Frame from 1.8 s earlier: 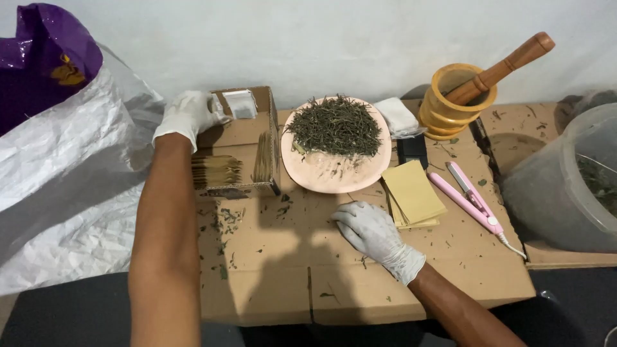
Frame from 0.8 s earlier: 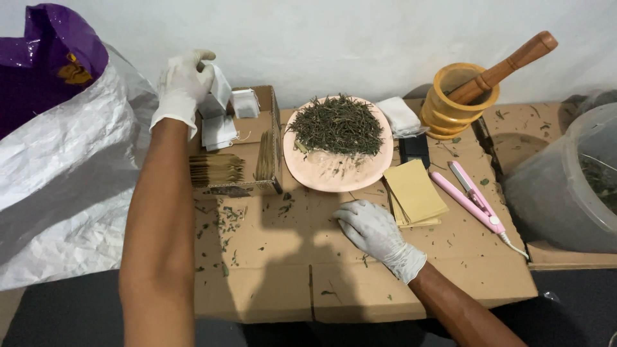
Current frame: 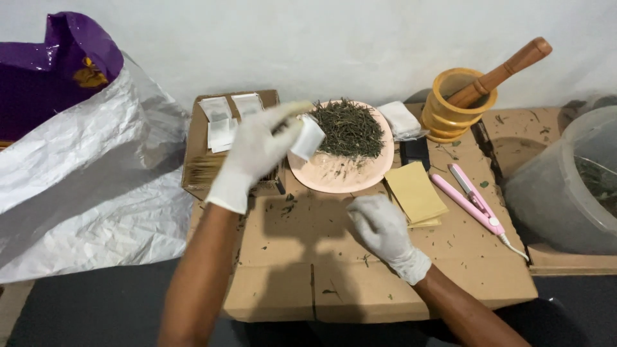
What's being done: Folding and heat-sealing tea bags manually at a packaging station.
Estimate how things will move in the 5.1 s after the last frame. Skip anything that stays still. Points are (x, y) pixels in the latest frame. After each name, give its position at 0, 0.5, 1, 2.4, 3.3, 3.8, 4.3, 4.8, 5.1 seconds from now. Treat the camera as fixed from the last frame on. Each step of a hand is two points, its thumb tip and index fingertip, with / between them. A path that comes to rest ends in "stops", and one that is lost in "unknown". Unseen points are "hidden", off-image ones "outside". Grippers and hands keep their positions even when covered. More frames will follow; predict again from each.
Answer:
white tea bag: (307, 138) (355, 183) (372, 193) (365, 201) (339, 190) (337, 191) (337, 193) (348, 199) (354, 204)
pink mini hair straightener: (472, 203) (472, 203) (472, 203) (472, 203) (472, 203) (471, 196) (471, 196) (486, 195) (465, 207)
left hand: (298, 123)/(314, 105) (357, 167)/(358, 151) (367, 196)/(359, 160) (368, 207)/(355, 169) (340, 195)/(338, 176) (336, 196)/(325, 164) (336, 199)/(322, 166) (346, 205)/(337, 170) (353, 210)/(341, 177)
right hand: (352, 216)/(346, 210) (350, 199)/(359, 170) (371, 181)/(367, 172) (370, 197)/(380, 153) (444, 185)/(485, 164) (450, 199)/(478, 196) (458, 200)/(477, 183) (478, 205)/(479, 190) (463, 219)/(455, 202)

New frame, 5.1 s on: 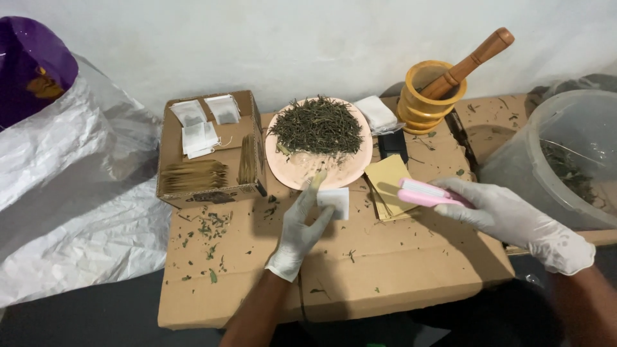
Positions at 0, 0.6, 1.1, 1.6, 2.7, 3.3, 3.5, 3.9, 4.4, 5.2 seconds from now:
white tea bag: (334, 202) (332, 207) (336, 209) (337, 212) (337, 212) (340, 215) (342, 217) stops
pink mini hair straightener: (439, 198) (400, 202) (380, 205) (372, 207) (371, 207) (370, 208) (369, 209) stops
left hand: (332, 208)/(318, 176) (331, 212)/(317, 180) (338, 217)/(326, 185) (340, 217)/(326, 186) (338, 216)/(326, 186) (342, 217)/(331, 189) stops
right hand: (439, 209)/(430, 192) (403, 210)/(393, 187) (381, 215)/(377, 195) (374, 217)/(369, 199) (376, 215)/(367, 199) (375, 217)/(370, 201) (373, 218)/(368, 201) (371, 217)/(367, 202) (373, 217)/(369, 204) (369, 218)/(364, 202)

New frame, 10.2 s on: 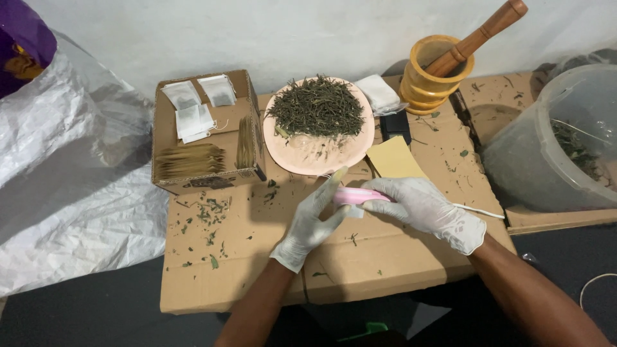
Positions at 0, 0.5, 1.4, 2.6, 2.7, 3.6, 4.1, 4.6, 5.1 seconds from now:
white tea bag: (354, 209) (353, 209) hidden hidden hidden (340, 194) (342, 189) (340, 196) (339, 196)
pink mini hair straightener: (366, 198) (364, 200) (363, 202) (359, 199) (359, 198) (361, 190) (363, 183) stops
left hand: (352, 207)/(342, 170) (351, 211)/(338, 175) (350, 213)/(345, 188) (347, 210)/(341, 185) (345, 207)/(339, 184) (345, 202)/(319, 160) (337, 193)/(322, 183) (336, 195)/(337, 197) (339, 194)/(338, 196)
right hand: (365, 205)/(361, 192) (365, 209)/(359, 195) (366, 210)/(359, 195) (360, 208)/(359, 198) (360, 207)/(359, 197) (355, 197)/(350, 189) (355, 188)/(363, 203) (351, 191)/(352, 202) (349, 193)/(349, 201)

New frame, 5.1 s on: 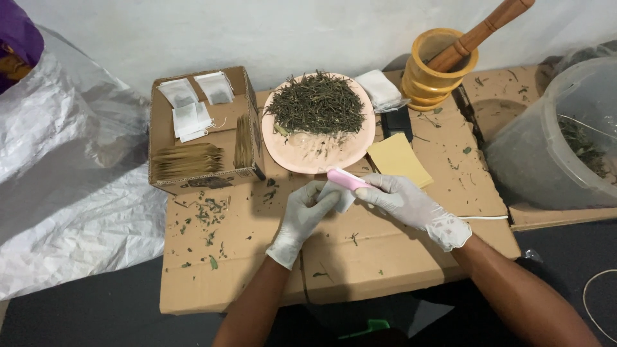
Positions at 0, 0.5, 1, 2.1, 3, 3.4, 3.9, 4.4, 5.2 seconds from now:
white tea bag: (338, 196) (338, 195) (339, 198) (339, 198) (338, 199) (334, 187) (343, 173) (347, 173) (344, 182)
pink mini hair straightener: (358, 184) (357, 183) (356, 185) (355, 186) (352, 185) (355, 176) (367, 165) (369, 161) (365, 174)
left hand: (338, 193)/(337, 195) (337, 190)/(338, 194) (339, 193)/(338, 196) (339, 190)/(337, 187) (334, 191)/(331, 177) (353, 199)/(342, 185) (358, 180)/(352, 174) (356, 183)/(351, 175) (366, 191)/(361, 185)
right hand: (348, 193)/(348, 202) (348, 192)/(349, 200) (345, 197)/(346, 198) (354, 199)/(349, 188) (343, 196)/(343, 191) (350, 188)/(347, 179) (366, 179)/(360, 171) (368, 172)/(363, 172) (362, 186)/(359, 174)

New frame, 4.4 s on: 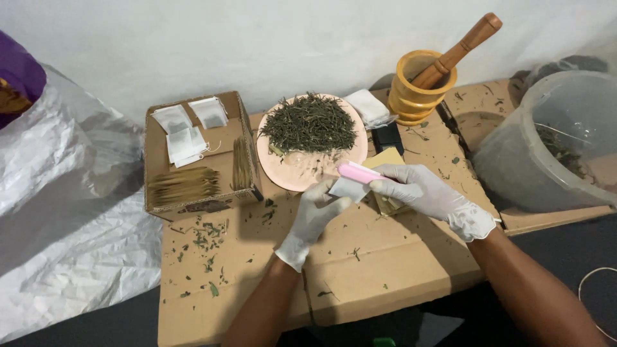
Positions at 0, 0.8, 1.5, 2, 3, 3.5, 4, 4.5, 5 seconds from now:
white tea bag: (348, 189) (345, 198) (342, 200) (342, 199) (342, 200) (341, 201) (344, 202) (348, 202) (350, 204)
pink mini hair straightener: (368, 176) (366, 189) (366, 192) (365, 191) (364, 190) stops
left hand: (358, 198)/(351, 191) (367, 205)/(362, 200) (363, 203)/(359, 199) (361, 200)/(359, 194) (357, 200)/(354, 193) (354, 200)/(349, 191) (352, 199)/(348, 189) (354, 199)/(351, 191) (353, 198)/(350, 195)
right hand: (368, 187)/(363, 187) (364, 201)/(359, 190) stops

